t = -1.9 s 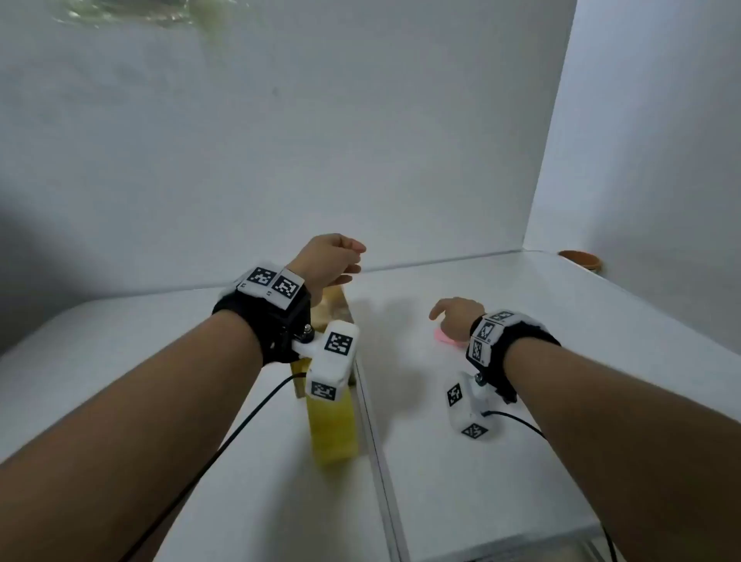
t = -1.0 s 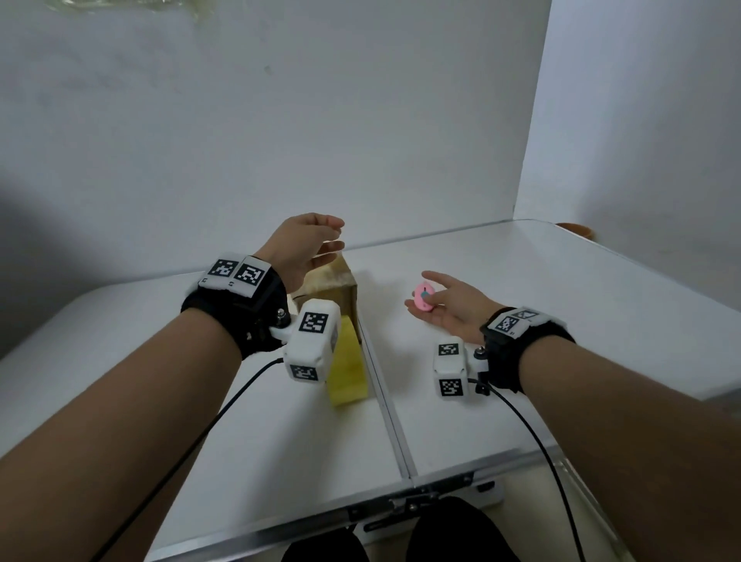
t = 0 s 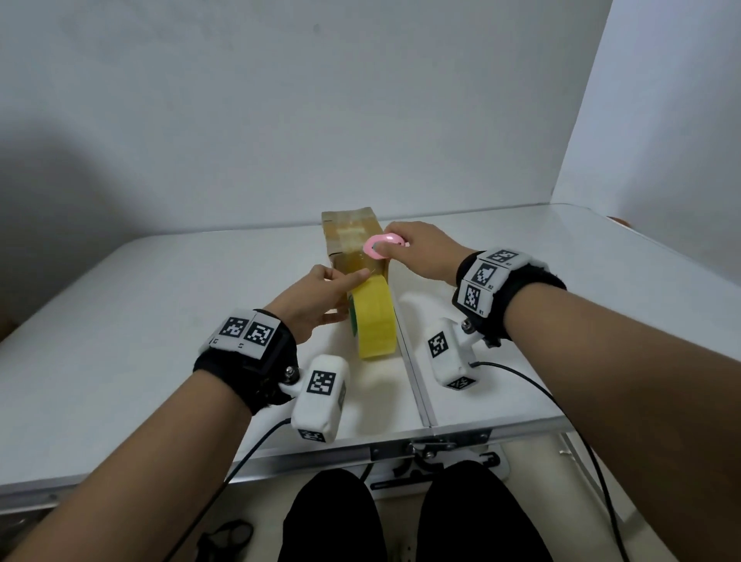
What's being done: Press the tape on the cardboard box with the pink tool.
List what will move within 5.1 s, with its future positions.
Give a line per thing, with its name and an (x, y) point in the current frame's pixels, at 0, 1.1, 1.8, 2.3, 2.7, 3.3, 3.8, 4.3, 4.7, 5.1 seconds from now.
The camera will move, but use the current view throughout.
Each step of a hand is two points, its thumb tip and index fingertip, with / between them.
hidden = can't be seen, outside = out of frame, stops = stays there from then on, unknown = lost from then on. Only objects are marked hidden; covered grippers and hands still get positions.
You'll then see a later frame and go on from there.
small round pink cutter tool: (383, 246) (374, 264) (370, 265) (365, 270) (363, 274) (370, 274) (373, 262) (377, 278) (367, 266) (363, 222)
yellow tape roll: (373, 316) (375, 321) (367, 324) (368, 325) (368, 324) (365, 326) (365, 325) (357, 330) (344, 331) (312, 318)
left hand: (369, 270)/(350, 279) (372, 285)/(381, 287) (366, 286)/(374, 288) (369, 285)/(376, 288) (369, 283)/(377, 287) (365, 286)/(374, 289) (369, 286)/(377, 288) (362, 292)/(370, 292) (332, 281)/(339, 288) (317, 273)/(319, 266)
right hand: (380, 244)/(387, 254) (372, 267)/(372, 266) (367, 266)/(368, 262) (364, 270)/(363, 270) (363, 273)/(366, 275) (379, 278)/(388, 275) (374, 269)/(384, 266) (385, 275)/(391, 269) (364, 273)/(375, 273) (365, 222)/(369, 234)

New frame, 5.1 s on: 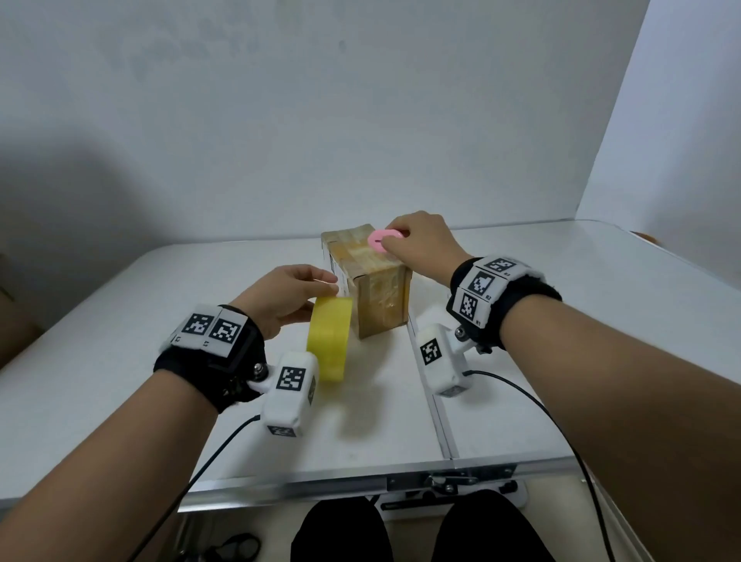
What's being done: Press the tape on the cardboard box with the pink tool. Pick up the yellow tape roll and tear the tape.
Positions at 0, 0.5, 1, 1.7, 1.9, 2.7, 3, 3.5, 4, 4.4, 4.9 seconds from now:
small round pink cutter tool: (384, 240) (369, 229) (362, 240) stops
yellow tape roll: (330, 338) (304, 313) (310, 313) (305, 304) (305, 306) (307, 308) (308, 309) (307, 309) (307, 303) (308, 329) (442, 328)
left hand: (336, 291)/(338, 284) (335, 246)/(335, 252) (365, 268)/(356, 250) (358, 268)/(354, 253) (359, 267)/(354, 251) (359, 268)/(354, 252) (360, 267)/(354, 251) (358, 266)/(353, 250) (330, 243)/(319, 227) (317, 269)/(336, 241) (442, 281)/(440, 244)
right hand: (387, 240)/(390, 252) (364, 230)/(366, 226) (378, 258)/(363, 255) (367, 282)/(379, 256) (369, 291)/(383, 253) (355, 300)/(374, 278) (360, 305)/(370, 284) (373, 310)/(380, 287) (367, 299)/(386, 260) (408, 293)/(401, 264) (467, 250)/(451, 280)

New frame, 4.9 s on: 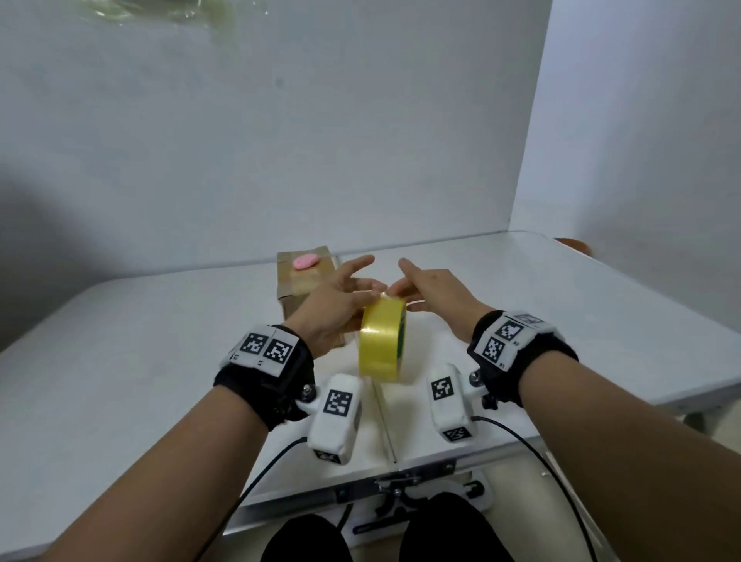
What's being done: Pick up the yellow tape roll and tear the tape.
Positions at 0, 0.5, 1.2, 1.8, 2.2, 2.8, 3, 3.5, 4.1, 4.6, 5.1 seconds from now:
yellow tape roll: (382, 338) (402, 337) (404, 338) (402, 339) (403, 339) (404, 339) (403, 338) (406, 341) (410, 349) (410, 350) (436, 294)
left hand: (378, 295)/(375, 260) (401, 296)/(388, 266) (401, 296)/(395, 292) (399, 294)/(390, 278) (395, 295)/(397, 291) (398, 292)/(400, 290) (399, 289)/(398, 291) (394, 291)/(395, 295) (399, 310)/(392, 308) (390, 318)/(394, 309) (381, 273)/(400, 259)
right hand: (398, 264)/(387, 293) (410, 290)/(408, 295) (407, 279)/(406, 285) (413, 285)/(407, 288) (412, 287)/(415, 272) (409, 293)/(404, 288) (410, 289)/(405, 290) (402, 295)/(413, 302) (404, 306)/(404, 314) (395, 317)/(398, 325) (430, 294)/(442, 290)

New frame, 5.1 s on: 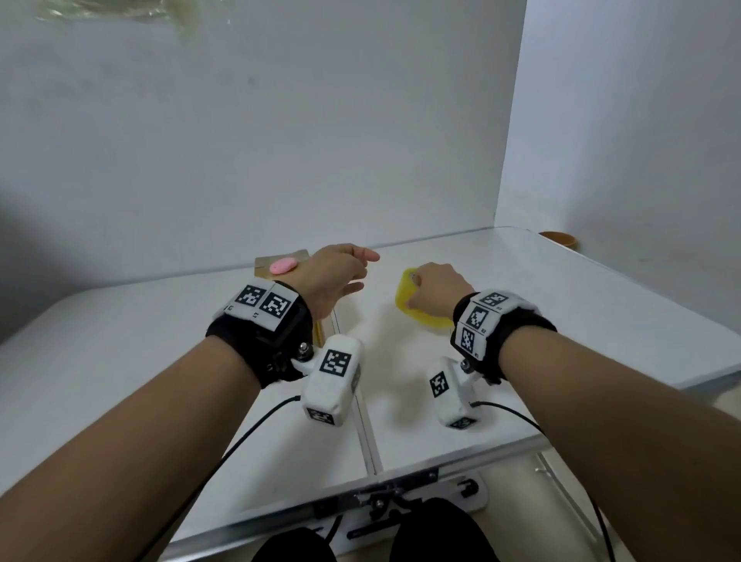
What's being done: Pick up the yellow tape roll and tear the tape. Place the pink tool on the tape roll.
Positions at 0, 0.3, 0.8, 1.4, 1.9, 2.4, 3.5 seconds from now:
small round pink cutter tool: (284, 265) (280, 266) (274, 267) (268, 267) (269, 259) (351, 238) (436, 283)
yellow tape roll: (417, 297) (434, 283) stops
left hand: (359, 278)/(378, 263) (360, 247)/(374, 236) (354, 240)/(363, 228) (213, 293)/(221, 276) (228, 296)/(235, 280) (268, 252)/(281, 236) (417, 281)/(426, 270)
right hand: (411, 296)/(423, 293) (422, 283)/(426, 283) (394, 290)/(412, 275) (275, 270)/(272, 265) (271, 256)/(284, 270) (364, 230)/(361, 237) (435, 281)/(440, 278)

